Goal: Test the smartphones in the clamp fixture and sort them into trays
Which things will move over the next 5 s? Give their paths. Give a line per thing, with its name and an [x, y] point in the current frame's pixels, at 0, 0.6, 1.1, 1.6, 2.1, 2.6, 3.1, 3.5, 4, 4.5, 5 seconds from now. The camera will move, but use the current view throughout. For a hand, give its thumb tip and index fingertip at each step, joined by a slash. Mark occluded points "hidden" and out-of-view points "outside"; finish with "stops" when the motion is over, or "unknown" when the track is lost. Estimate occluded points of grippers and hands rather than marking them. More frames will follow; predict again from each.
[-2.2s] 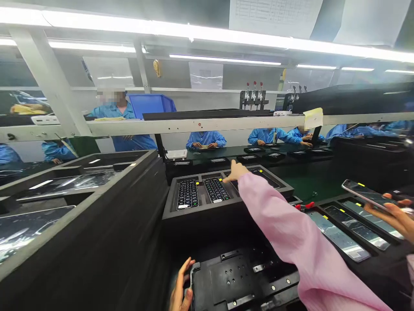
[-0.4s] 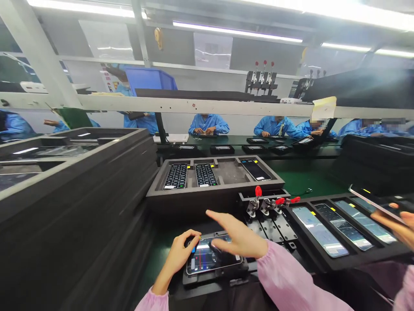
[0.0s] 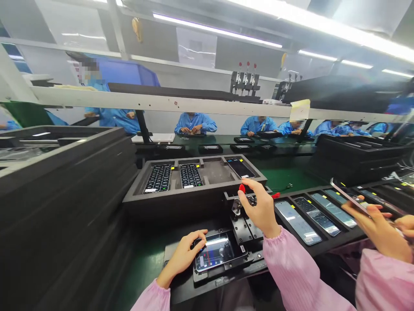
red-handled toggle clamp: [243, 188] [239, 214] [239, 216] [239, 214] [239, 215] [239, 215] [239, 216] [239, 215] [238, 215] [239, 215] [241, 190]
left hand: [207, 240]/[208, 246] [203, 239]/[206, 235] [200, 238]/[204, 227] [199, 238]/[204, 228] [199, 240]/[204, 230] [200, 239]/[205, 229] [200, 238]/[206, 229] [201, 238]/[208, 233] [201, 238]/[206, 230] [206, 231]/[210, 234] [211, 230]/[213, 236]
right hand: [242, 192]/[241, 181] [236, 237]/[237, 215] [239, 218]/[240, 220] [237, 216]/[241, 220] [237, 219]/[240, 221] [237, 219]/[241, 219] [237, 219]/[241, 219] [238, 218]/[242, 219] [237, 217]/[242, 218] [237, 217]/[242, 218] [261, 198]/[264, 196]

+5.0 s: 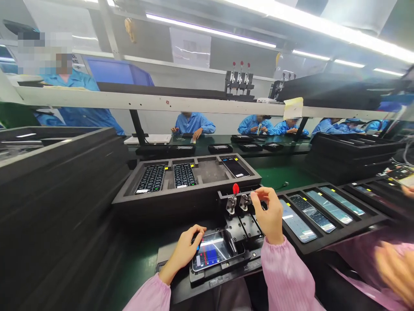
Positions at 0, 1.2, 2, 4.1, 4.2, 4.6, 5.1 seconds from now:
smartphone with yellow sticker: [217, 250] [227, 247] [227, 247] [242, 245] stops
black sliding phone holder: [219, 264] [231, 259] [231, 259] [246, 256] stops
red-handled toggle clamp: [254, 198] hidden [248, 211] [255, 197] stops
red-handled toggle clamp: [268, 193] [268, 193] [268, 193] hidden [271, 208] [261, 207] [259, 208]
left hand: [205, 231]/[207, 237] [210, 236]/[216, 225] [209, 237]/[217, 226] [222, 234]/[232, 225] [221, 236]/[232, 224] [223, 234]/[232, 222] [224, 231]/[230, 221]

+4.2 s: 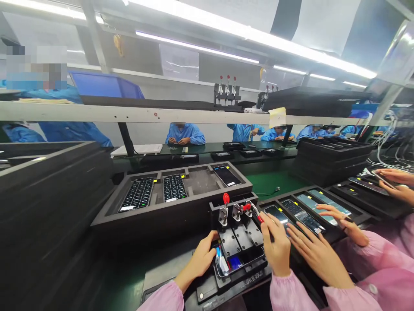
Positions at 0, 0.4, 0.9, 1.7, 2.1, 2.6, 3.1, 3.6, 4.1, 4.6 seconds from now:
smartphone with yellow sticker: [237, 259] [236, 260] [236, 260] [235, 261] [235, 261] [235, 260] [236, 257] [236, 259] [186, 278] [160, 289]
black sliding phone holder: [241, 271] [241, 271] [241, 271] [241, 271] [241, 271] [241, 271] [241, 271] [240, 271] [187, 297] [152, 304]
red-handled toggle clamp: [261, 218] [252, 218] [251, 218] [252, 217] [252, 217] [252, 217] [252, 216] [252, 217] [258, 199] [258, 199]
left hand: [214, 252]/[225, 237] [216, 250]/[225, 235] [217, 246]/[223, 234] [217, 249]/[224, 235] [217, 249]/[224, 235] [214, 256]/[219, 236] [222, 297]/[215, 237] [221, 291]/[219, 236] [162, 305]/[159, 258] [91, 293]/[115, 269]
right hand: [266, 239]/[262, 223] [260, 230]/[255, 218] [255, 221]/[252, 217] [252, 221]/[250, 221] [252, 222]/[250, 226] [253, 221]/[251, 224] [253, 220]/[250, 224] [253, 219]/[251, 226] [225, 289]/[218, 289] [192, 260]/[187, 257]

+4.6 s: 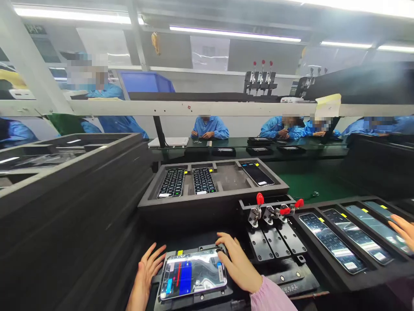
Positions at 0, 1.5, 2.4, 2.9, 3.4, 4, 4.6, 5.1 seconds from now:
smartphone with yellow sticker: [193, 273] [193, 275] [231, 169] [232, 176] stops
smartphone with yellow sticker: [257, 174] [257, 174] [254, 173] [253, 172] [253, 173] [201, 234] [191, 274] [215, 273]
black sliding phone holder: [194, 295] [194, 295] [194, 295] [194, 295] [194, 295] [194, 295] [194, 295] [219, 297]
right hand: [222, 254]/[217, 249] [220, 261]/[209, 232] [218, 162]/[233, 147] [237, 167]/[249, 148] [247, 168]/[256, 163] [207, 251]/[198, 193] [196, 302]/[184, 243] [213, 259]/[212, 220]

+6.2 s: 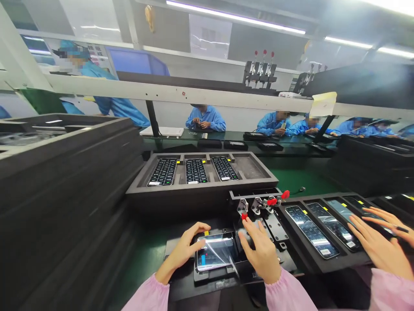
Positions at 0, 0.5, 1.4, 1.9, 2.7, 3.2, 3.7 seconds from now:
left hand: [206, 242]/[210, 234] [203, 239]/[209, 224] [201, 240]/[209, 226] [201, 241]/[209, 226] stops
right hand: [246, 239]/[246, 225] [263, 244]/[260, 237] [264, 245]/[261, 242] [264, 246]/[262, 242] [243, 219]/[248, 225] stops

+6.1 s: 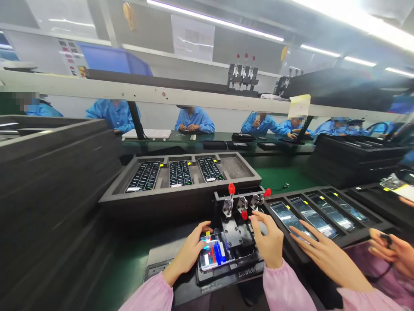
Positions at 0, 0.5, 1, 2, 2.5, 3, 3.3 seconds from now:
smartphone with yellow sticker: [221, 250] [222, 250] [222, 250] [221, 250] [222, 249] [238, 253] [238, 252]
black sliding phone holder: [226, 265] [226, 265] [226, 265] [226, 265] [227, 265] [243, 264] [241, 262]
red-handled toggle clamp: [245, 215] [246, 214] [245, 214] [244, 214] [249, 207] [254, 199] [254, 199]
red-handled toggle clamp: [267, 193] [267, 193] [267, 193] [267, 193] [267, 193] [267, 195] [260, 213]
left hand: [203, 244]/[212, 224] [202, 243]/[210, 224] [203, 243]/[211, 224] [203, 243]/[211, 225] [203, 242]/[212, 225] [219, 238]/[225, 225] [218, 238]/[225, 224]

